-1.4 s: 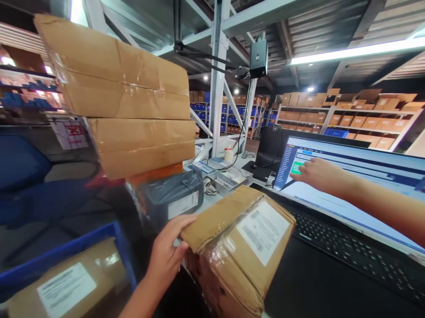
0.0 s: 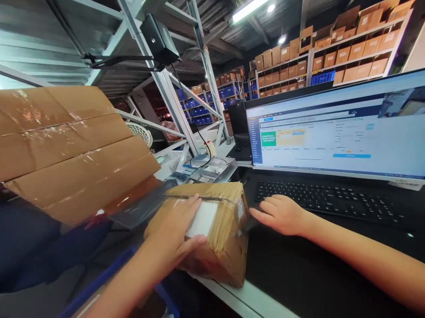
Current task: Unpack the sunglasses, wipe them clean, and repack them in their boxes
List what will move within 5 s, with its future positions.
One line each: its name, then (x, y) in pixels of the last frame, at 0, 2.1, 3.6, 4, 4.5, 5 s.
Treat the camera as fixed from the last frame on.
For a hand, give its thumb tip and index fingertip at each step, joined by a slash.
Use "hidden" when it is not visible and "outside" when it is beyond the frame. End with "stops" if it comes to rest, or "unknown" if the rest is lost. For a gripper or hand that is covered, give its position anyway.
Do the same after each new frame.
brown cardboard shipping box: (206, 231) (219, 276) hidden (201, 309) outside (188, 307)
black utility knife: (250, 223) outside hidden hidden hidden hidden
left hand: (201, 231)/(201, 201) (203, 203)/(203, 203) unknown
right hand: (263, 214)/(251, 212) outside (328, 233)/(315, 212) outside/(184, 302) outside outside

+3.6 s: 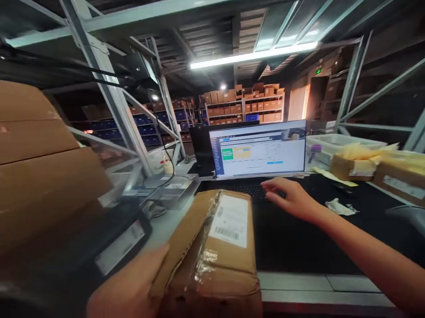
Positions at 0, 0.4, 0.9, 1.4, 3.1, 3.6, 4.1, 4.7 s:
brown cardboard shipping box: hidden (205, 272) (204, 284) (193, 280) hidden (215, 256) (237, 257) (247, 255)
black utility knife: (341, 187) (341, 187) (341, 187) (341, 187) hidden hidden (350, 176) (308, 244)
right hand: (269, 197)/(262, 189) (211, 308)/(191, 270) (204, 288)/(212, 274) (187, 317)/(203, 306) (299, 192)/(303, 188) unknown

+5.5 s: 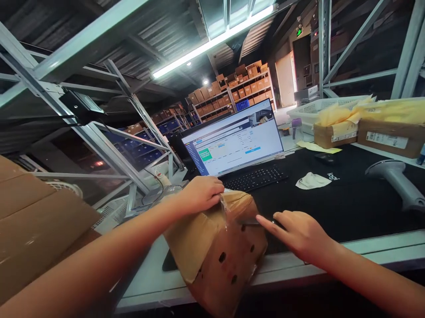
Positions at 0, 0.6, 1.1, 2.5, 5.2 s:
brown cardboard shipping box: (216, 249) (216, 237) (216, 229) (210, 216) (198, 256)
black utility knife: (252, 223) (255, 216) (300, 173) (294, 172) hidden
left hand: (217, 194)/(216, 200) (226, 184)/(222, 192) (217, 188)/(213, 195) (219, 176)/(229, 182) (170, 268)/(162, 218)
right hand: (281, 224)/(257, 216) (282, 224)/(261, 212) (304, 181)/(301, 174) (208, 254)/(206, 242) (200, 233)/(212, 231)

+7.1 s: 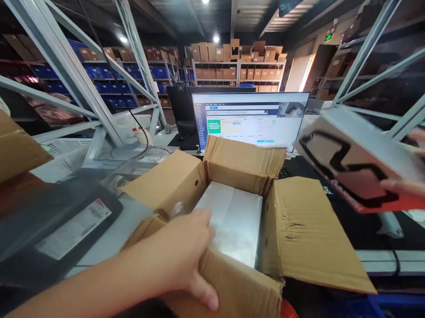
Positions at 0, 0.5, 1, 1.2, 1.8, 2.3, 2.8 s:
brown cardboard shipping box: (229, 234) (232, 233) (225, 242) (224, 241) (222, 234) (217, 221) hidden
silver and red sunglasses box: (214, 208) (214, 208) (214, 208) (209, 225) (213, 223) (207, 230) (208, 213)
clear plastic wrap: (179, 212) (214, 218) (168, 191) (162, 200) (171, 209) (171, 206) hidden
left hand: (210, 311)/(210, 241) (208, 220)/(191, 221) (166, 219)/(167, 209) (182, 246)/(159, 216) (204, 277)/(192, 228) (190, 258)/(182, 257) unknown

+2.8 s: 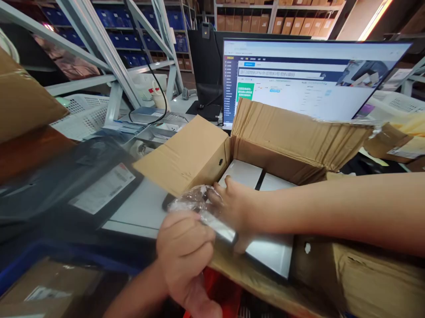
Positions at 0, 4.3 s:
silver and red sunglasses box: (232, 194) (350, 250)
silver and red sunglasses box: (274, 238) (320, 130)
right hand: (232, 256)/(210, 209) (336, 148)/(344, 103)

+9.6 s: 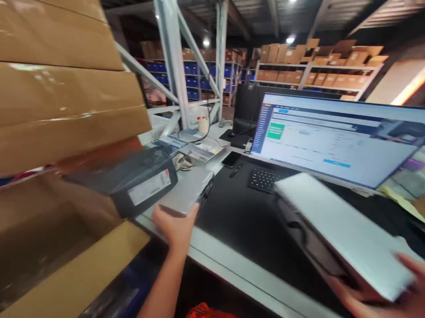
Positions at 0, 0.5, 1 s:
silver and red sunglasses box: (188, 192) (196, 184) (196, 184)

